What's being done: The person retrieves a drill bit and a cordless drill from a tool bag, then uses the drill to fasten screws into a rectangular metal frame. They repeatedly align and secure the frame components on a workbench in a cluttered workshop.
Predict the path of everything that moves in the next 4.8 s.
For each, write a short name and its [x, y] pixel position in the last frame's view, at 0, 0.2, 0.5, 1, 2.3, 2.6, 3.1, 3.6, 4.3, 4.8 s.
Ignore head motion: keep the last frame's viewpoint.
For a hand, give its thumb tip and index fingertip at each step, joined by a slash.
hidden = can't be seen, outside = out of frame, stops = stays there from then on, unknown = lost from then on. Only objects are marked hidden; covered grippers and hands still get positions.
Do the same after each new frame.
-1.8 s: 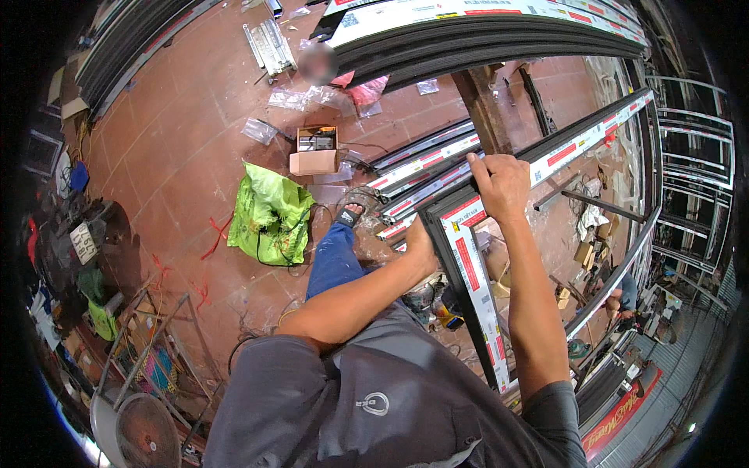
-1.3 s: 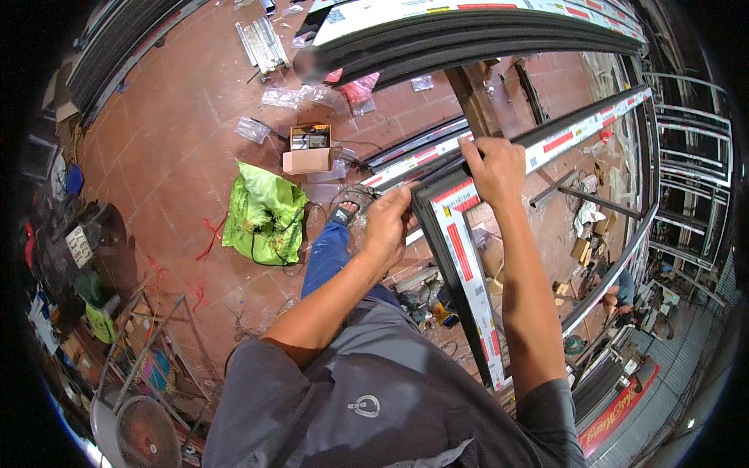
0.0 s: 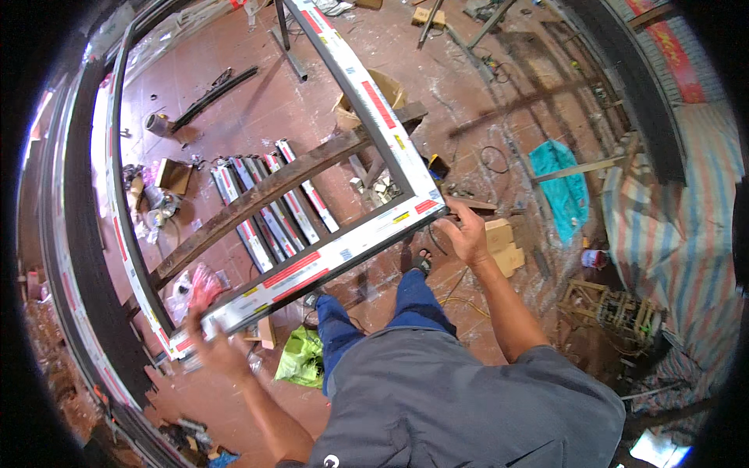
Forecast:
rectangular black metal frame with white label tape: [252, 164] [259, 153] [240, 137] [248, 130] [240, 161] stops
teal and silver cordless drill: hidden [414, 219] [414, 219] [414, 219] [414, 219] [415, 227] [452, 232] [457, 216] [463, 202] [510, 189]
yellow plastic screw container: [437, 167] [437, 167] [437, 167] [437, 167] [437, 167] [437, 167] [424, 175] [419, 177] [437, 171] [437, 171]
left hand: [215, 322]/[195, 308] [407, 258]/[395, 218] [392, 234]/[397, 196] [391, 229]/[399, 206] [438, 272]/[427, 272] [426, 229]/[421, 228] [430, 179]/[428, 178] [426, 181]/[421, 181] [450, 172]/[450, 175] [479, 176]/[471, 174]
right hand: [438, 223]/[447, 198] [433, 231]/[436, 222] [477, 252]/[478, 252] [468, 251]/[465, 253] [414, 240]/[407, 226] [412, 245]/[407, 227] [443, 245]/[443, 246] [450, 210]/[448, 212] [448, 215]/[443, 214] [491, 206]/[478, 202]

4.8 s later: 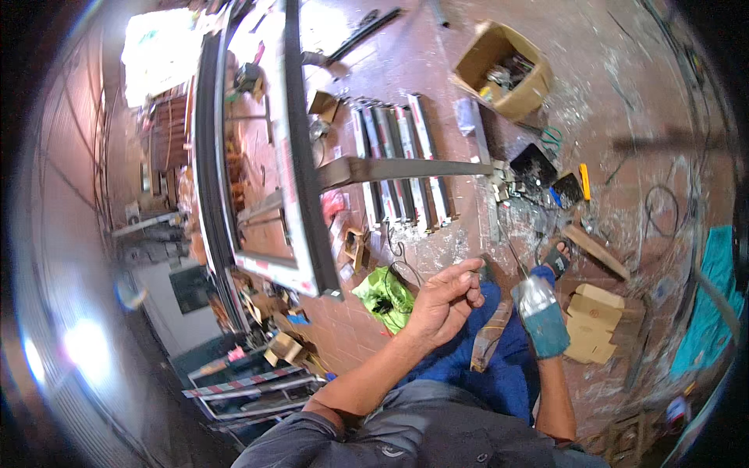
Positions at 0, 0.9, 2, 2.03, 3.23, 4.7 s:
rectangular black metal frame with white label tape: [267, 146] [267, 146] [267, 146] [267, 146] [272, 171] [270, 173]
teal and silver cordless drill: [540, 314] [337, 388] [405, 338] [404, 342] [401, 287] [395, 280]
small metal screws: [477, 276] [324, 323] [314, 305] [316, 304] [324, 271] [324, 271]
left hand: [460, 276]/[473, 261] [312, 321]/[326, 321] [306, 303]/[322, 302] [307, 302]/[323, 302] [305, 283]/[331, 299] [303, 285]/[339, 296]
right hand: [529, 304]/[527, 284] [379, 395]/[378, 366] [423, 356]/[418, 330] [422, 358]/[417, 331] [412, 309]/[405, 282] [409, 305]/[392, 276]

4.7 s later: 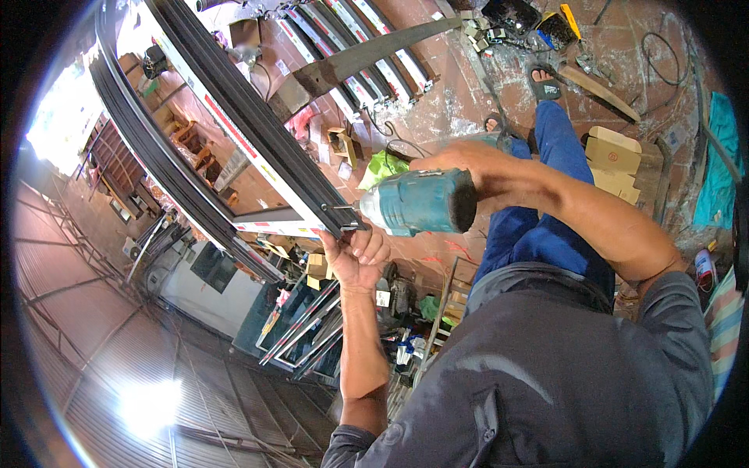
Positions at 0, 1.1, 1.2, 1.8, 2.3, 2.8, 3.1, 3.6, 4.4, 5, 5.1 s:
rectangular black metal frame with white label tape: [217, 135] [226, 128] [228, 125] [228, 116] [214, 95] [217, 89] [194, 91] [192, 81] [192, 81] [186, 85] [185, 87]
teal and silver cordless drill: [419, 201] [422, 161] [427, 166] [547, 112] [533, 176] [448, 256] [417, 247] [365, 220] [356, 233] [357, 232] [352, 222]
left hand: [312, 232]/[355, 225] [327, 213]/[357, 232] [328, 209]/[359, 216] [373, 196]/[384, 200] [342, 205]/[320, 190] [340, 191]/[324, 188] [322, 189]/[312, 184] [310, 185]/[301, 174] [308, 184]/[299, 178] [307, 190]/[297, 184] [306, 190]/[296, 184]
right hand: [439, 213]/[405, 184] [433, 179]/[418, 167] [423, 162]/[409, 162] [531, 147]/[522, 108] [504, 193]/[511, 156] [415, 258]/[426, 235] [397, 249]/[401, 241] [354, 222]/[366, 213] [351, 232]/[358, 220] [340, 242]/[345, 226] [329, 231]/[337, 218]

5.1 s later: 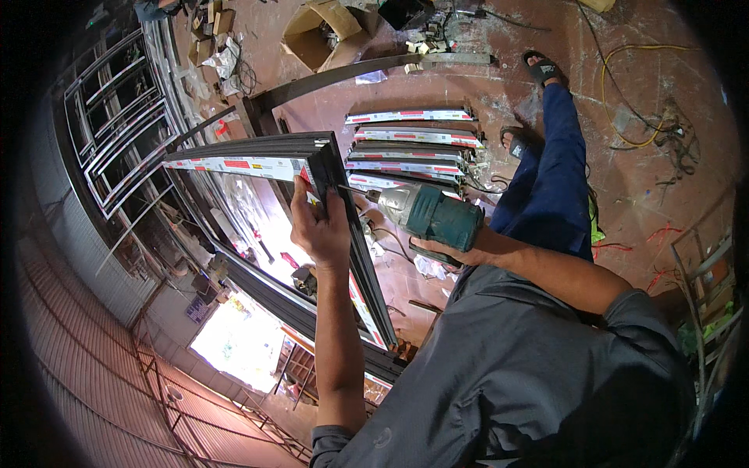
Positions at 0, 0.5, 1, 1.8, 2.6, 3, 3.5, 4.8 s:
rectangular black metal frame with white label tape: [267, 222] [267, 221] [267, 222] [264, 221] [255, 224] [252, 227] [250, 225] [242, 283]
teal and silver cordless drill: [432, 214] [430, 208] [425, 219] [426, 214] [502, 100] [488, 113] [464, 132] [422, 231]
left hand: [328, 191]/[296, 176] [325, 193]/[295, 177] [324, 192]/[293, 177] [325, 191]/[293, 177] [331, 210]/[305, 213] [337, 214]/[310, 208] [343, 193]/[315, 188] [391, 304]/[365, 293]
right hand: [418, 247]/[403, 216] [430, 211]/[406, 197] [424, 232]/[416, 206] [427, 214]/[415, 191] [495, 118]/[478, 84] [484, 121]/[455, 91] [470, 167]/[426, 110] [396, 241]/[410, 265]

